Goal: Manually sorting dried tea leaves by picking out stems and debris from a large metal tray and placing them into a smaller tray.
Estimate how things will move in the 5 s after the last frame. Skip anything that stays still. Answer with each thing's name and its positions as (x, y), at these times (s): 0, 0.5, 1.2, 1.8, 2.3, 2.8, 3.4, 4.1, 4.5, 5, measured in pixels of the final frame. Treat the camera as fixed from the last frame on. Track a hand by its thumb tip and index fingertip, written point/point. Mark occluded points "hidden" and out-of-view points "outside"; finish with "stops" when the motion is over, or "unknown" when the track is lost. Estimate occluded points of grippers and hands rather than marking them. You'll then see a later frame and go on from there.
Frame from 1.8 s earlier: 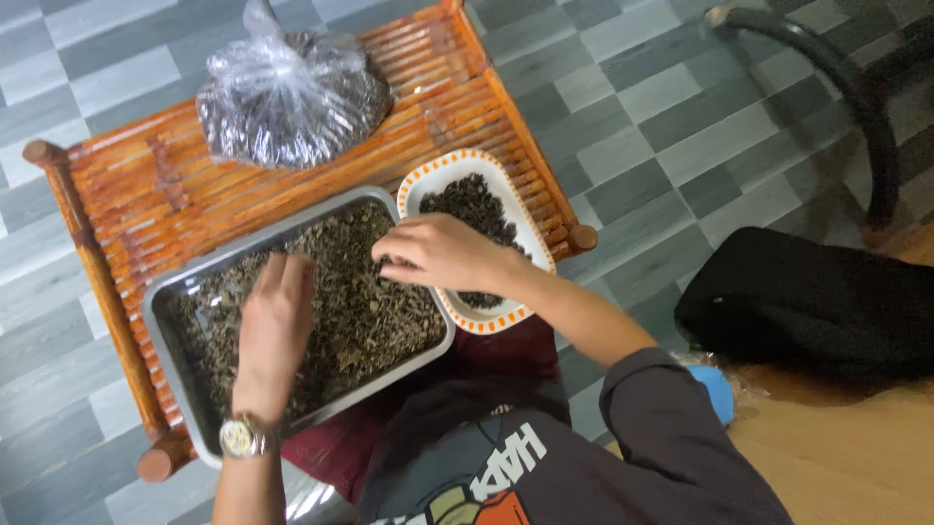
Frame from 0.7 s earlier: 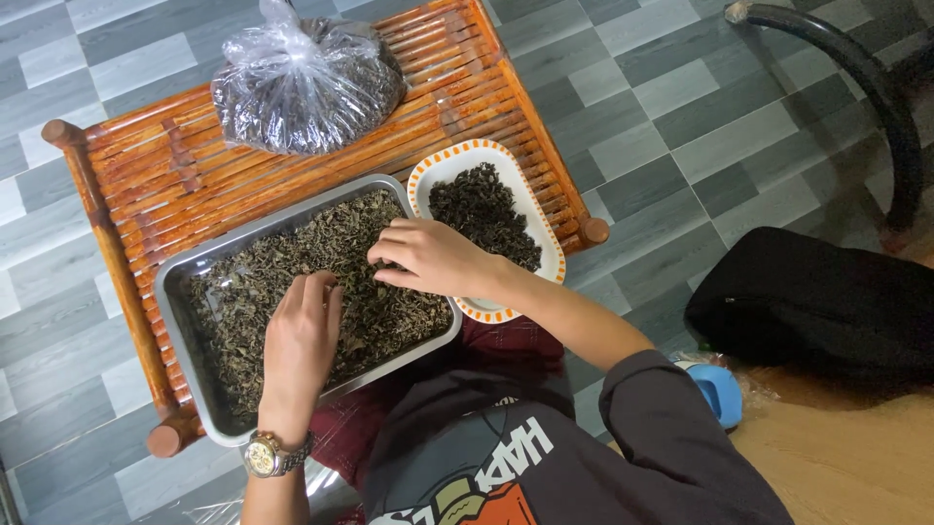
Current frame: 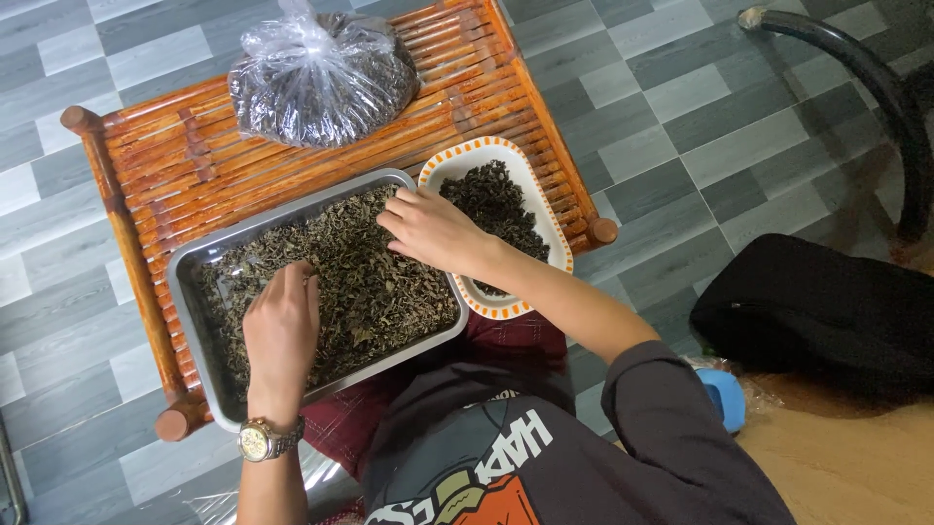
dried tea leaf piece: hidden hidden hidden hidden hidden (355, 244) (351, 268) (360, 268) (359, 267) (365, 292)
left hand: (309, 279)/(309, 272) (292, 282)/(290, 275) (297, 285)/(293, 279) (319, 310)/(314, 303) (325, 320)/(313, 306) (322, 314)/(312, 304) (352, 282)/(343, 273) (359, 279)/(358, 269) (354, 284)/(353, 276) (358, 294)/(362, 292)
right hand: (391, 245)/(387, 223) (397, 238)/(388, 220) (388, 233)/(384, 229) (387, 229)/(379, 222) (365, 238)/(355, 228) (363, 243)/(360, 241) (357, 271)/(355, 264) (371, 268)/(365, 262) (370, 265)/(362, 253) (369, 290)/(369, 286)

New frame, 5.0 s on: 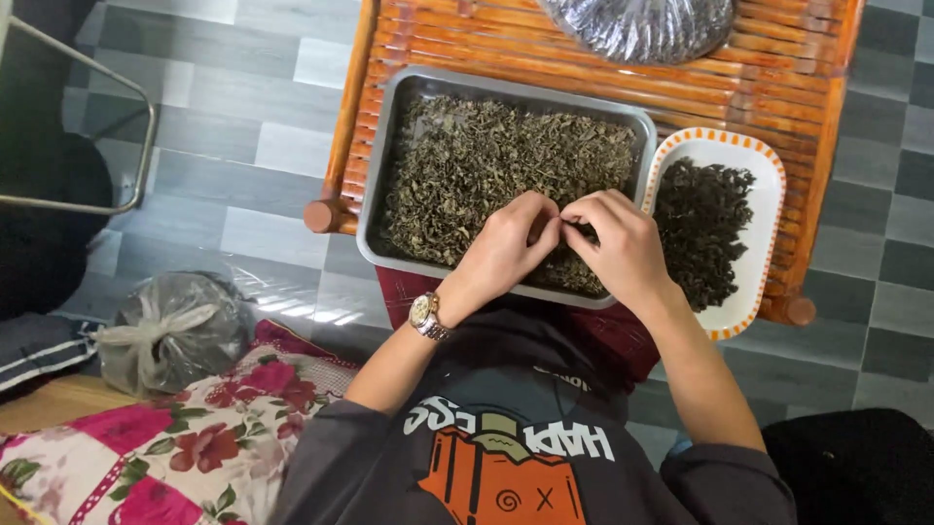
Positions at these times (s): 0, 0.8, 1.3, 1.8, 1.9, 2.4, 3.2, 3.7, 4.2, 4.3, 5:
left hand: (558, 219)/(560, 218) (504, 114)/(501, 115) (515, 115)/(519, 120) (545, 173)/(553, 173) (560, 198)/(568, 200) (573, 228)/(589, 220) (575, 233)/(591, 226) (578, 231)/(591, 226) (581, 231)/(585, 225) (578, 224)/(579, 220) (495, 158)/(506, 139)
right hand: (561, 220)/(567, 216) (725, 235)/(719, 230) (714, 240)/(711, 235) (668, 239)/(667, 236) (638, 235)/(638, 232) (573, 223)/(583, 220) (584, 224)/(589, 228) (584, 225)/(589, 227) (600, 224)/(604, 225) (634, 223)/(638, 226) outside

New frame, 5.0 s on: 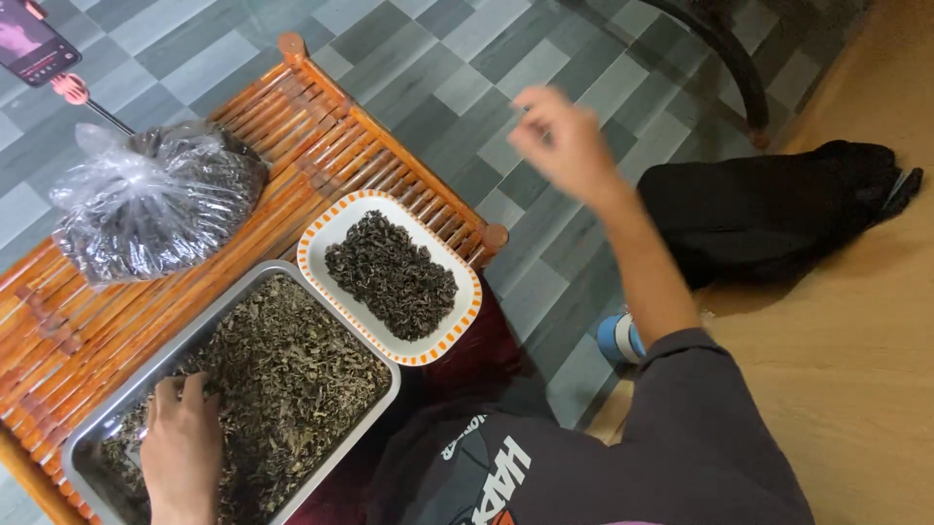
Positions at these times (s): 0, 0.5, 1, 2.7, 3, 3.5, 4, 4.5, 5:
left hand: (211, 400)/(202, 380) (203, 394)/(201, 390) (206, 389)/(201, 388) (208, 396)/(212, 387) (229, 397)/(223, 393) (252, 408)/(241, 404) (262, 413)/(252, 411) stops

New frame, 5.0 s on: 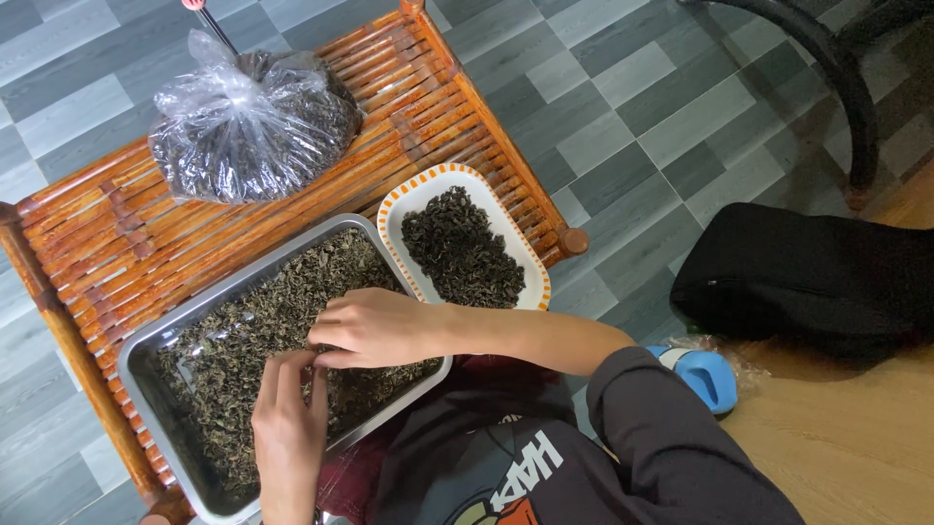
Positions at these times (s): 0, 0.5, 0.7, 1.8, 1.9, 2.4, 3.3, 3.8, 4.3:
left hand: (319, 367)/(312, 358) (327, 371)/(314, 363) (325, 370)/(311, 363) (318, 372)/(302, 382) (320, 372)/(304, 381) (326, 372)/(312, 383) (351, 364)/(333, 393) (365, 366)/(352, 386) (326, 353)/(324, 363)
right hand: (322, 364)/(323, 346) (325, 368)/(325, 354) (326, 365)/(323, 353) (418, 14)/(390, 57) (383, 124)/(366, 127) (341, 332)/(329, 317) (370, 315)/(370, 311) (362, 366)/(352, 362) (371, 350)/(372, 347)

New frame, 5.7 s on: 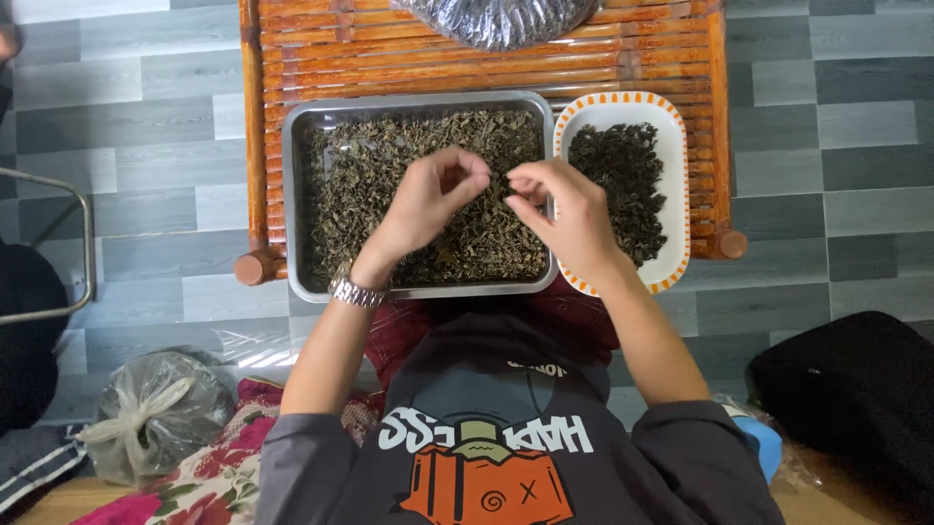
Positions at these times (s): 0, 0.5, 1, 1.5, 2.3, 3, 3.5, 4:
dried tea leaf piece: (502, 182) (490, 203) (523, 215) (644, 203) hidden hidden hidden hidden
left hand: (489, 182)/(487, 180) (492, 205)/(491, 205) (497, 228)/(502, 224) (473, 237)/(477, 247) (454, 240)/(443, 228) stops
right hand: (511, 195)/(509, 179) (494, 207)/(492, 203) (534, 213)/(534, 210) (653, 205)/(654, 201) (531, 185)/(529, 175) (505, 178)/(495, 159) (505, 184)/(495, 168) (501, 189)/(490, 171)

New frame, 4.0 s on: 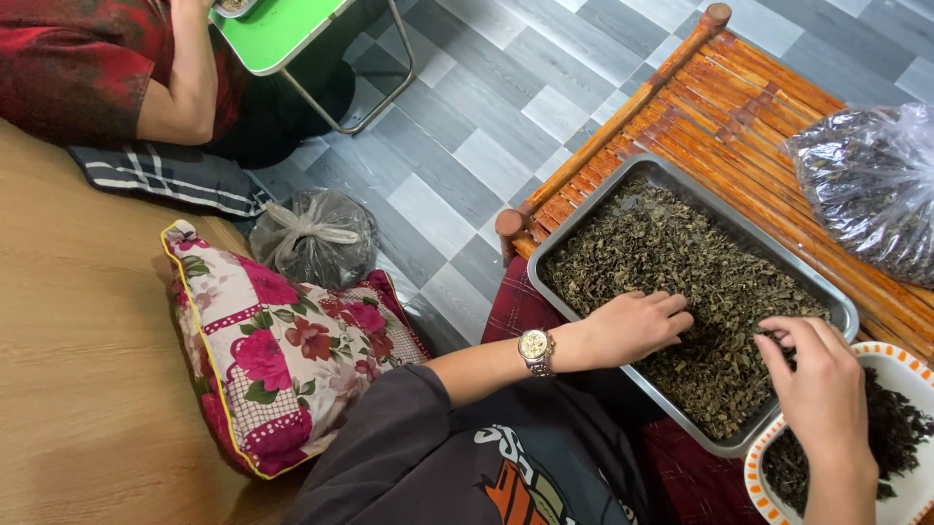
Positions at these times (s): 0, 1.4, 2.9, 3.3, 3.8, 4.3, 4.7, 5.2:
dried tea leaf piece: (757, 330) (771, 350) (785, 373) (763, 375) (750, 378) (760, 377) stops
left hand: (678, 344)/(675, 329) (760, 352)/(767, 340) (767, 380)/(780, 371) (750, 374)/(760, 374) (741, 378)/(745, 376) (759, 381)/(773, 379) (769, 385)/(770, 383) (738, 372)/(744, 365)
right hand: (758, 347)/(763, 327) (779, 355)/(785, 347) (787, 377)/(793, 366) (773, 378)/(771, 373) (757, 379)/(755, 380) (754, 376)/(753, 370) (754, 381)/(756, 375) (767, 394)/(769, 392)

